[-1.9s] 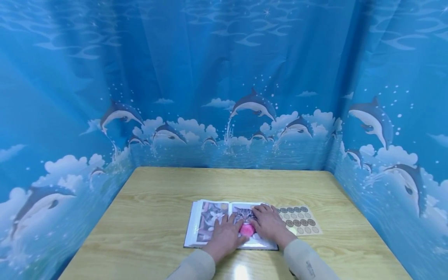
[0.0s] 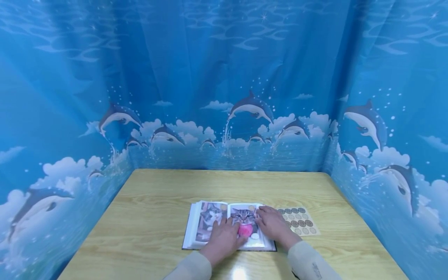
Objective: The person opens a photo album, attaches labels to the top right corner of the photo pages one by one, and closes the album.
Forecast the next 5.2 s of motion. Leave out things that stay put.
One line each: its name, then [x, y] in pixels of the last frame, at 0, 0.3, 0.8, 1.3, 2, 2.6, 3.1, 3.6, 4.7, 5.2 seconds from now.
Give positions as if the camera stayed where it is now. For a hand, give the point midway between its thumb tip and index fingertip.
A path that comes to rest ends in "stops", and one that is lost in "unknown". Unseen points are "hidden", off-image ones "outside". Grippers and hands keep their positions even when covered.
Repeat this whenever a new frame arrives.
left hand: [243, 231] [245, 234] [246, 236] [246, 236] [245, 234] [245, 233] [243, 230] [231, 227] [202, 227] [194, 234]

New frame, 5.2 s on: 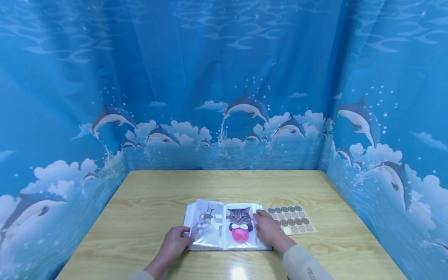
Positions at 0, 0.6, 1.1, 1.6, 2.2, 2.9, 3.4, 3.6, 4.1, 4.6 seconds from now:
left hand: [191, 235] [189, 234] [203, 231] [216, 223] [238, 217] [265, 220] [270, 227] stops
right hand: [254, 221] [253, 221] [254, 220] [259, 216] [285, 212] [305, 215] [311, 217] [312, 218] [312, 223] [309, 221]

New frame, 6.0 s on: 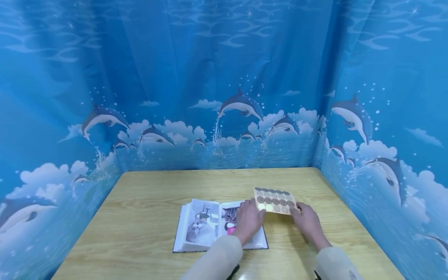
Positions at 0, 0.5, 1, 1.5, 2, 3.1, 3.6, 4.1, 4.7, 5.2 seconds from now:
sheet of round stickers: [275, 201] [272, 195] [270, 195] [268, 194] [269, 196] [260, 197] [254, 195] [252, 194] [253, 195] [256, 197]
right hand: [294, 205] [289, 202] [289, 203] [288, 202] [290, 202] [277, 201] [262, 205] [261, 207] [263, 207] [267, 207]

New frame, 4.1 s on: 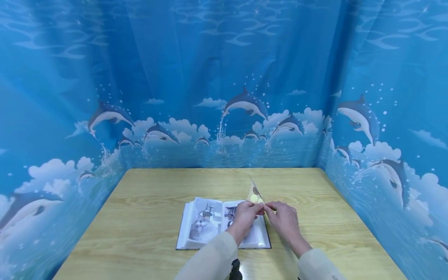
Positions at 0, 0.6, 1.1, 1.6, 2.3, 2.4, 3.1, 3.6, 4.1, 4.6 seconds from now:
sheet of round stickers: [255, 194] [256, 195] [259, 196] [264, 201] [271, 209] [271, 210] [288, 217] stops
round beige sticker: hidden hidden hidden hidden hidden hidden [271, 204] [263, 205] [252, 206] [241, 204]
left hand: [263, 205] [262, 205] [258, 205] [259, 207] [268, 219] [268, 222] [253, 218] [227, 221] [213, 227] [212, 229]
right hand: [264, 206] [267, 207] [271, 206] [280, 204] [282, 203] [282, 203] [273, 205] [264, 204] [253, 204] [241, 202]

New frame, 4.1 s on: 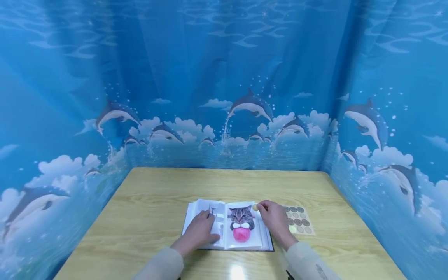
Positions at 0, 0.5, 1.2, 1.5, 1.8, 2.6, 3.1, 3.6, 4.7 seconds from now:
round beige sticker: [255, 208] [244, 205] [232, 203] [228, 202] [223, 203] [219, 204] hidden hidden hidden
right hand: [257, 206] [245, 204] [234, 201] [229, 200] [224, 200] [220, 203] [218, 207] [218, 210] [216, 213]

